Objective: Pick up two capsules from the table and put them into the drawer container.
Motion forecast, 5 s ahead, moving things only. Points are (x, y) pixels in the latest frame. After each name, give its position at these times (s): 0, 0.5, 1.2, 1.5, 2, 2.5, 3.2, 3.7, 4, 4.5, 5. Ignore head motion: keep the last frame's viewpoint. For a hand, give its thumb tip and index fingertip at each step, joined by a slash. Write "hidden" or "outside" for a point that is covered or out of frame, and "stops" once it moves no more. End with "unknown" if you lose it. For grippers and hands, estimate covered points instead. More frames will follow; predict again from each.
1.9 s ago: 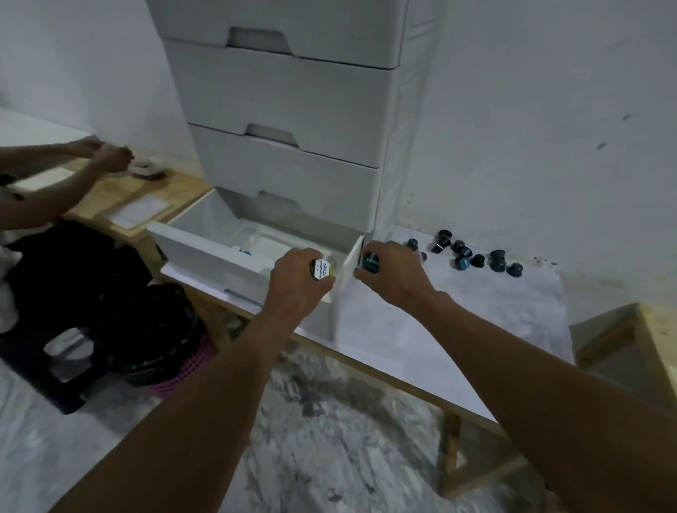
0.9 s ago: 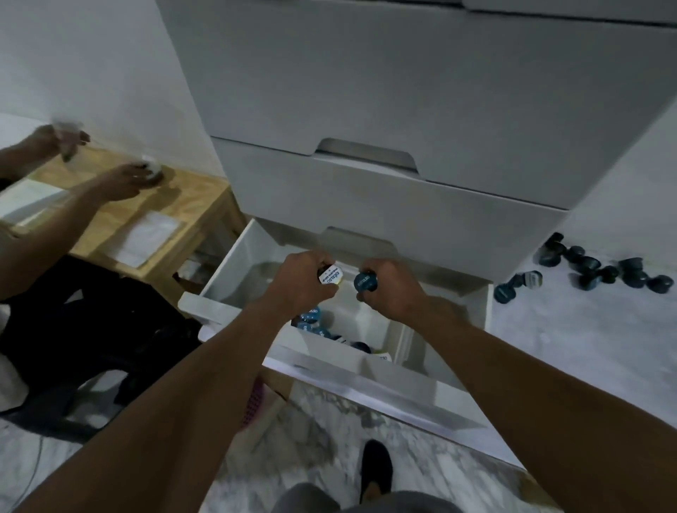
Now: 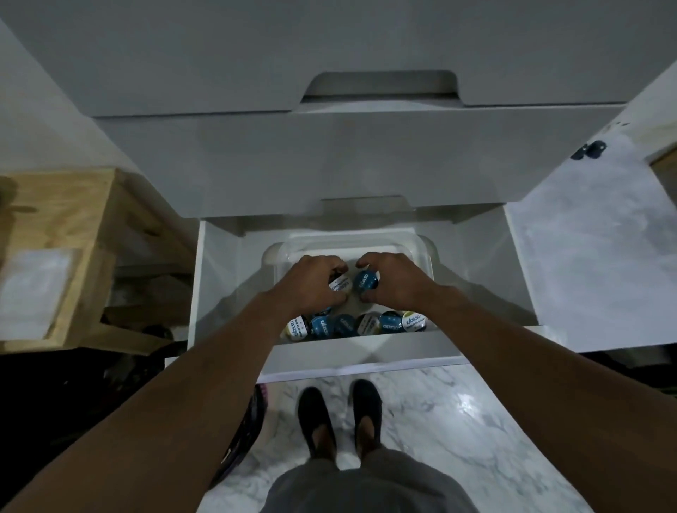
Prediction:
white-lidded coffee capsule: (340, 281) (343, 295) (344, 302) stops
teal coffee capsule: (366, 280) (366, 294) (367, 301) stops
teal coffee capsule: hidden hidden hidden hidden hidden hidden hidden hidden hidden (516, 187) (610, 213)
white-lidded coffee capsule: (504, 181) (504, 181) (504, 181) (504, 181) (504, 181) (504, 181) (504, 181) (503, 180) (496, 182) (533, 185) (622, 198)
left hand: (345, 294)/(346, 269) (331, 294)/(345, 285) (340, 278)/(340, 269) (326, 248)/(316, 236) (500, 300)/(481, 271) (613, 295)/(589, 273) (549, 194)/(533, 194) (495, 191)/(486, 194) (493, 178)/(482, 179) (521, 190)/(505, 178) (628, 214)/(600, 192)
right hand: (363, 296)/(359, 264) (372, 288)/(365, 280) (371, 280)/(367, 267) (400, 250)/(403, 236) (552, 301)/(562, 270) (650, 301)/(652, 277) (591, 191)/(579, 171) (516, 176)/(503, 167) (508, 176)/(497, 181) (553, 191)/(535, 178) (640, 208)/(628, 189)

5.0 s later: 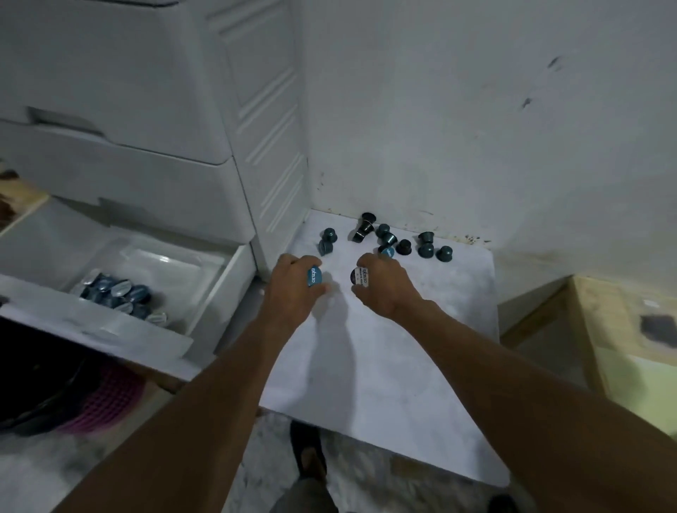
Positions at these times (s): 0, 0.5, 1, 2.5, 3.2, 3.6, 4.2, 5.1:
teal coffee capsule: (314, 276) (181, 301) (2, 295) (157, 274) (158, 287) (155, 296) stops
white-lidded coffee capsule: (360, 276) (255, 282) (113, 274) (170, 286) (177, 290) (174, 299) stops
left hand: (329, 282)/(317, 258) (198, 310)/(183, 275) (19, 305)/(13, 267) (150, 287)/(170, 267) (160, 280)/(170, 280) (157, 288)/(168, 290) (158, 287)/(171, 283) (71, 273)/(98, 255)
right hand: (356, 285)/(361, 269) (256, 295)/(249, 267) (102, 286)/(107, 264) (156, 285)/(173, 279) (173, 284)/(182, 276) (169, 291)/(179, 287) (169, 294)/(181, 286) (135, 319)/(175, 306)

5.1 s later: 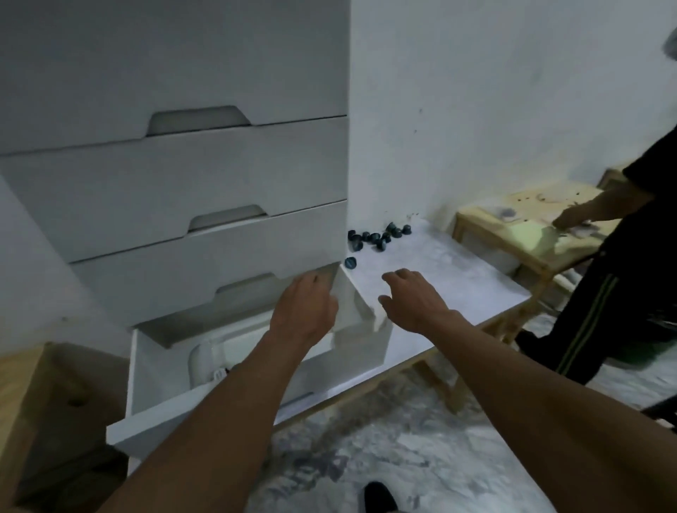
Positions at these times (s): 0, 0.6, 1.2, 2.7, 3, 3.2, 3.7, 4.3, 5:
teal coffee capsule: hidden (352, 260) (352, 260) (388, 237) (408, 248) (400, 267) (284, 330) (212, 335) (220, 347)
teal coffee capsule: (380, 244) (380, 244) (380, 244) (405, 232) (421, 241) (412, 252) (311, 300) (241, 321) (242, 339)
left hand: (332, 291)/(325, 280) (414, 265)/(401, 251) (409, 258)/(398, 254) (393, 237)/(384, 233) (411, 244)/(398, 241) (405, 264)/(387, 259) (292, 329)/(266, 315) (214, 336)/(207, 323) (221, 352)/(217, 343)
right hand: (382, 295)/(387, 281) (430, 268)/(432, 250) (425, 243)/(418, 233) (407, 233)/(403, 230) (423, 244)/(409, 236) (415, 256)/(403, 246) (316, 308)/(300, 295) (247, 328)/(231, 317) (247, 348)/(241, 335)

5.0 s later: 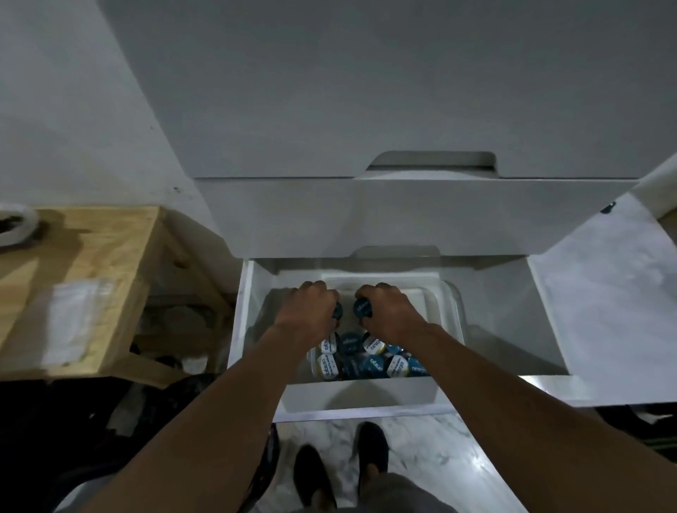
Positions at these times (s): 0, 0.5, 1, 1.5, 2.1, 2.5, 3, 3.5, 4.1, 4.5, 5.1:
teal coffee capsule: (362, 307) (357, 310) (357, 310) (353, 314) (348, 317) stops
left hand: (336, 316)/(331, 299) (336, 319)/(332, 301) (335, 317)/(334, 300) (324, 310)/(329, 302) (324, 310)/(329, 303) (328, 303)/(318, 289) (414, 305)/(406, 277) outside/(668, 306) outside/(660, 235) (610, 218)/(589, 202) (518, 207)/(511, 199)
right hand: (365, 320)/(358, 296) (358, 319)/(351, 299) (363, 311)/(355, 296) (361, 314)/(352, 301) (357, 320)/(346, 300) (366, 305)/(362, 286) (498, 330)/(496, 304) outside outside (635, 226)/(623, 214) (539, 204)/(527, 197)

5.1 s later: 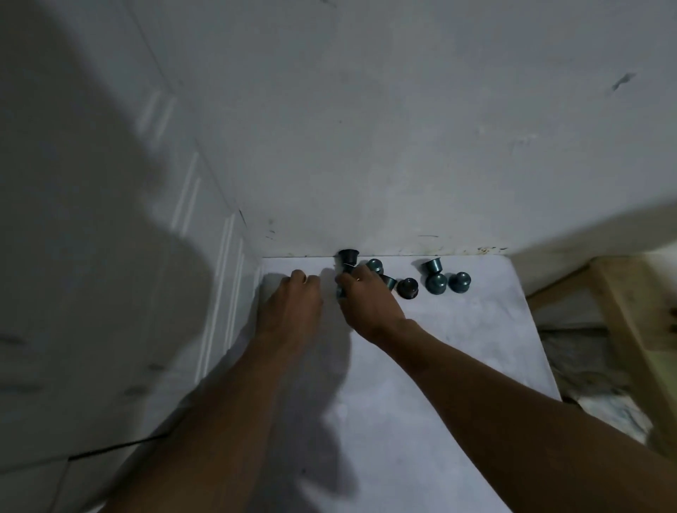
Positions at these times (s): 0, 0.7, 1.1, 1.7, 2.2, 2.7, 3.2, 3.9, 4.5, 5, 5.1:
white-lidded coffee capsule: (311, 316) (317, 304) (338, 348) outside outside outside outside outside outside outside outside
teal coffee capsule: (342, 291) (350, 301) (395, 340) outside outside outside (8, 503) (53, 491) (52, 497) outside outside
left hand: (317, 296)/(316, 281) (318, 307)/(315, 292) (351, 354)/(333, 336) outside outside outside outside outside/(21, 467) (1, 509)/(20, 485) outside/(25, 479) outside/(15, 472)
right hand: (347, 292)/(340, 278) (352, 304)/(350, 291) (399, 343)/(396, 321) outside outside outside outside/(3, 481) outside/(54, 464) (34, 507)/(60, 473) outside/(51, 477) (27, 510)/(53, 469)

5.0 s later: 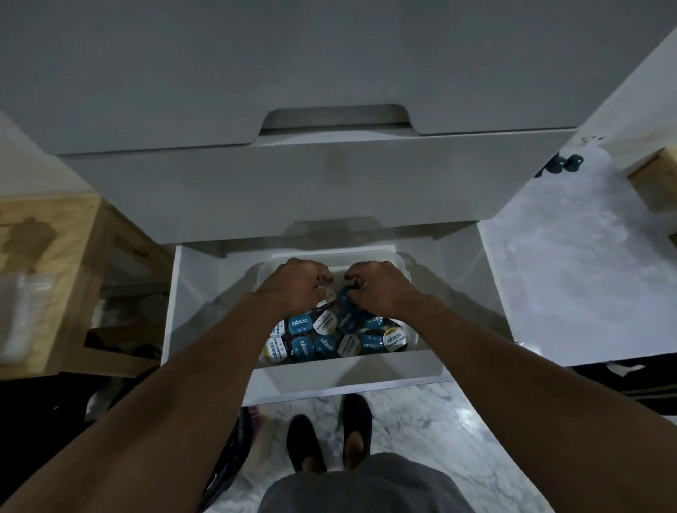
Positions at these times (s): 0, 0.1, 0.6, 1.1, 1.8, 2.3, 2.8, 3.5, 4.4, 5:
teal coffee capsule: (518, 164) (518, 164) (518, 164) (518, 164) (518, 164) (518, 164) (523, 167) (538, 176) (579, 253) (403, 320)
dark coffee capsule: (535, 168) (535, 168) (535, 168) (535, 168) (535, 168) (535, 168) (533, 168) (561, 175) (635, 241) (473, 299)
left hand: (328, 292)/(329, 279) (326, 285)/(327, 271) (354, 260)/(355, 235) (575, 296)/(561, 256) (666, 208)/(638, 199) (585, 152)/(571, 143) (534, 156)/(527, 152) (547, 166)/(542, 171) (620, 269)/(598, 240) (433, 353)/(418, 312)
right hand: (351, 290)/(347, 276) (353, 284)/(351, 268) (439, 274)/(444, 248) (620, 319)/(641, 291) outside (623, 166)/(616, 150) (549, 161)/(540, 161) (576, 171)/(575, 173) (656, 247)/(654, 236) (493, 330)/(481, 296)

